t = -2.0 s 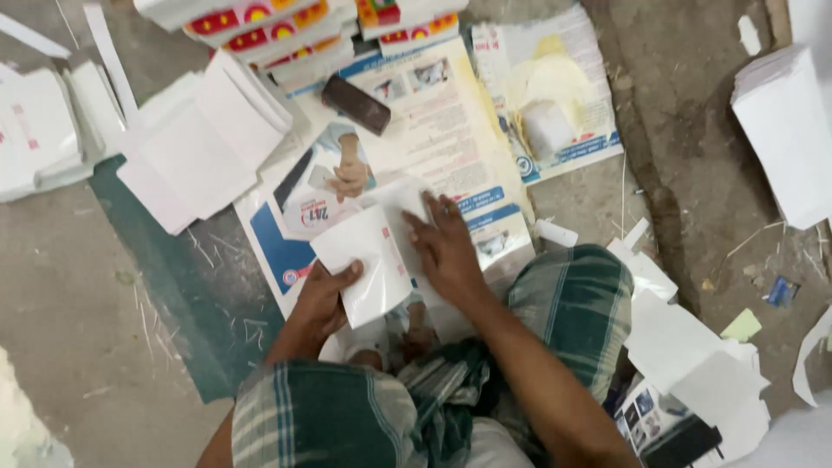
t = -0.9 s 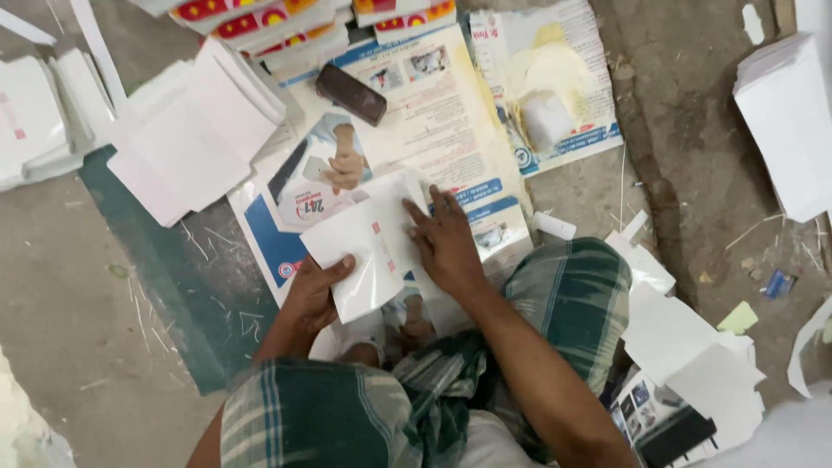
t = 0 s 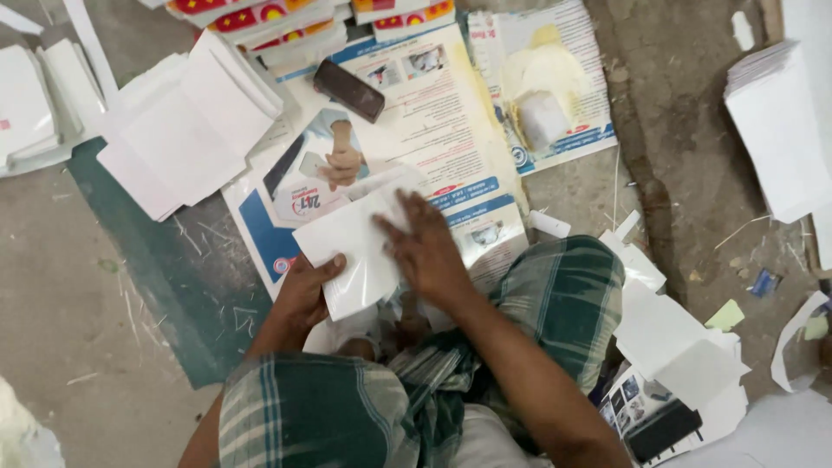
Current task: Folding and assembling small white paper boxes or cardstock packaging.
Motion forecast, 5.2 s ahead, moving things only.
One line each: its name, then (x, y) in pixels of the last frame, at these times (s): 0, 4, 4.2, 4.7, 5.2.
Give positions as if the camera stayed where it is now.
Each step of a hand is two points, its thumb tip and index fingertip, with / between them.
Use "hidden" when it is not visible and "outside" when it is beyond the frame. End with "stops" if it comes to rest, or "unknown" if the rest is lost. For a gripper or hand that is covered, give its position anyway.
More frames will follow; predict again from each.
stack of white card blanks: (359, 244) (371, 224) (379, 226) stops
left hand: (338, 256)/(340, 230) (342, 236)/(349, 218) (351, 233)/(357, 217) (353, 247)/(362, 230) (354, 244)/(365, 228)
right hand: (395, 238)/(386, 204) (402, 227)/(400, 194) (401, 224)/(398, 190) (401, 229)/(396, 196) (406, 223)/(401, 192)

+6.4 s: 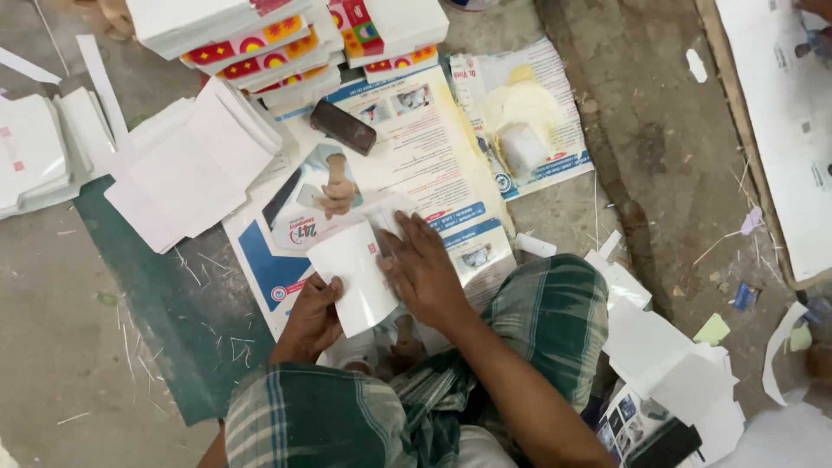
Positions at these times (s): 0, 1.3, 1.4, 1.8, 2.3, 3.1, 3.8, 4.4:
stack of white card blanks: (361, 264) (359, 269) (357, 259) (369, 259) (389, 248) (381, 220) (383, 240) (379, 236)
dark rectangular pressing block: (343, 127) (343, 127) (343, 127) (343, 127) (343, 127) (343, 127) (423, 157) (411, 245)
glossy white unfolded card blanks: hidden hidden hidden (332, 283) (160, 207) (148, 181) stops
left hand: (339, 273)/(350, 253) (338, 278)/(349, 257) (341, 276)/(349, 257) (324, 278)/(334, 255) (164, 210)/(146, 203) (419, 267)/(393, 201) (416, 268)/(357, 203) (404, 282)/(351, 195)
right hand: (399, 260)/(392, 227) (393, 259)/(385, 227) (384, 268)/(377, 232) (409, 263)/(389, 234) (412, 241)/(408, 211) (400, 185)/(393, 183) (407, 169)/(426, 126) (396, 246)/(405, 217)

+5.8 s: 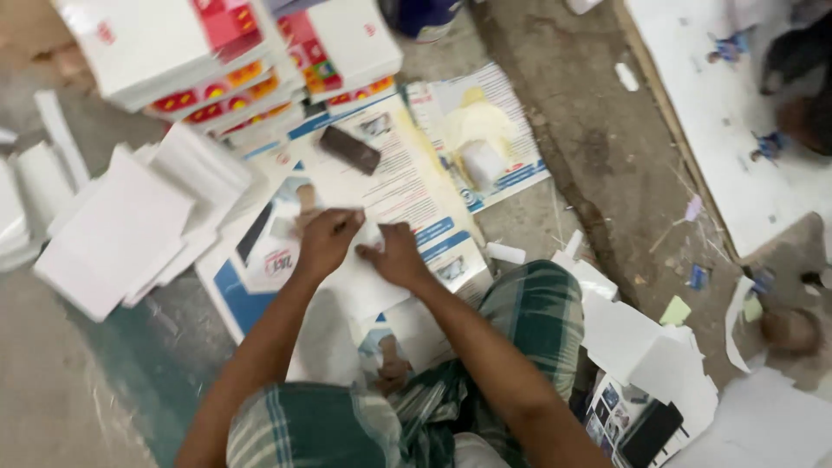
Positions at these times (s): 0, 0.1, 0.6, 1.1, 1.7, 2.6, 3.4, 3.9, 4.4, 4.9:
stack of white card blanks: (358, 270) (356, 277) (357, 284) (309, 259) (302, 253) (328, 242) (311, 240) (302, 254) (301, 225) (334, 243)
left hand: (356, 220)/(350, 210) (362, 224)/(358, 219) (282, 267)/(260, 260) (300, 271)/(275, 242) (302, 273)/(280, 248) (339, 288)/(305, 235) (385, 297)/(364, 231) (389, 308)/(371, 249) (375, 244)/(366, 206) (346, 269)/(339, 243)
right hand: (359, 252)/(372, 231) (357, 257)/(377, 226) (354, 258)/(370, 227) (349, 276)/(355, 232) (343, 268)/(345, 237) (358, 273)/(363, 258) (379, 172)/(374, 172) (319, 181)/(323, 177) (372, 200)/(376, 190) (375, 264)/(384, 257)

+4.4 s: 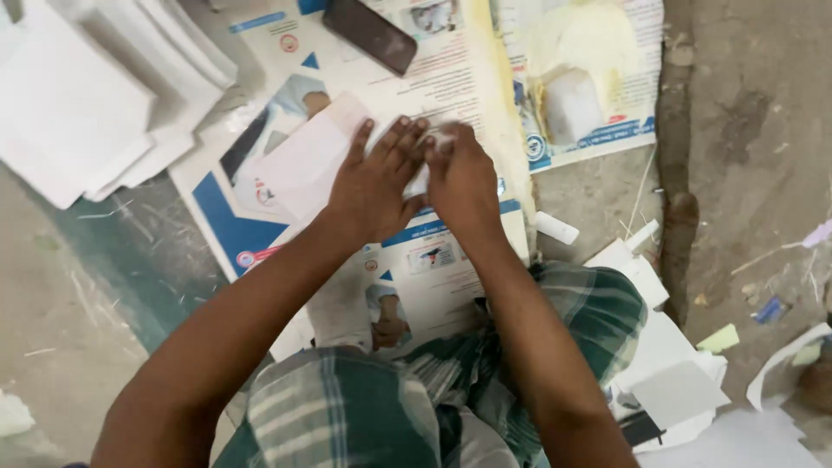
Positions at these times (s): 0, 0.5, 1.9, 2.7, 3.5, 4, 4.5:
stack of white card blanks: (325, 162) (365, 193) (394, 166) (417, 166) (415, 177) (401, 189) (402, 186)
white glue spreader: (571, 105) (571, 105) (571, 105) (571, 105) (596, 89) (513, 215) (442, 226)
left hand: (418, 200)/(416, 142) (375, 238)/(371, 202) (370, 229)/(405, 203) (379, 227)/(420, 203) (380, 242)/(423, 214) (414, 254)/(409, 184) (408, 253)/(404, 182)
right hand: (426, 144)/(434, 128) (412, 227)/(426, 211) (466, 198)/(472, 215) (417, 235)/(426, 246) (591, 101)/(629, 68) (503, 229)/(532, 201) (452, 246)/(472, 212)

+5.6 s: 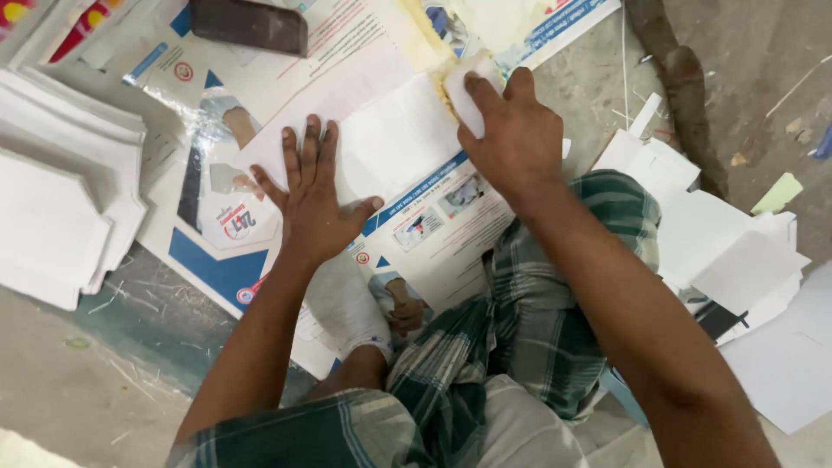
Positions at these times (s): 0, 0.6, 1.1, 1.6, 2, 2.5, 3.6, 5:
stack of white card blanks: (358, 130) (375, 146) (399, 138) (415, 112) (389, 94) (403, 112) (443, 138) (443, 138)
white glue spreader: (471, 94) (432, 156) (511, 136) (514, 77) (397, 119) (577, 32) stops
fanned bunch of folded white cards: hidden hidden hidden hidden hidden hidden (203, 203) (108, 231)
small bunch of folded white cards: hidden hidden hidden hidden hidden hidden (320, 106) (354, 147)
left hand: (380, 211)/(326, 131) (383, 224)/(325, 130) (380, 222)/(318, 125) (378, 222)/(311, 126) (376, 219)/(315, 123) (318, 148)/(279, 108) (164, 202)/(144, 183) (301, 130)/(245, 94)
right hand: (452, 134)/(462, 83) (445, 195)/(434, 149) (478, 174)/(488, 124) (469, 111)/(501, 75) (385, 168)/(400, 115) unknown

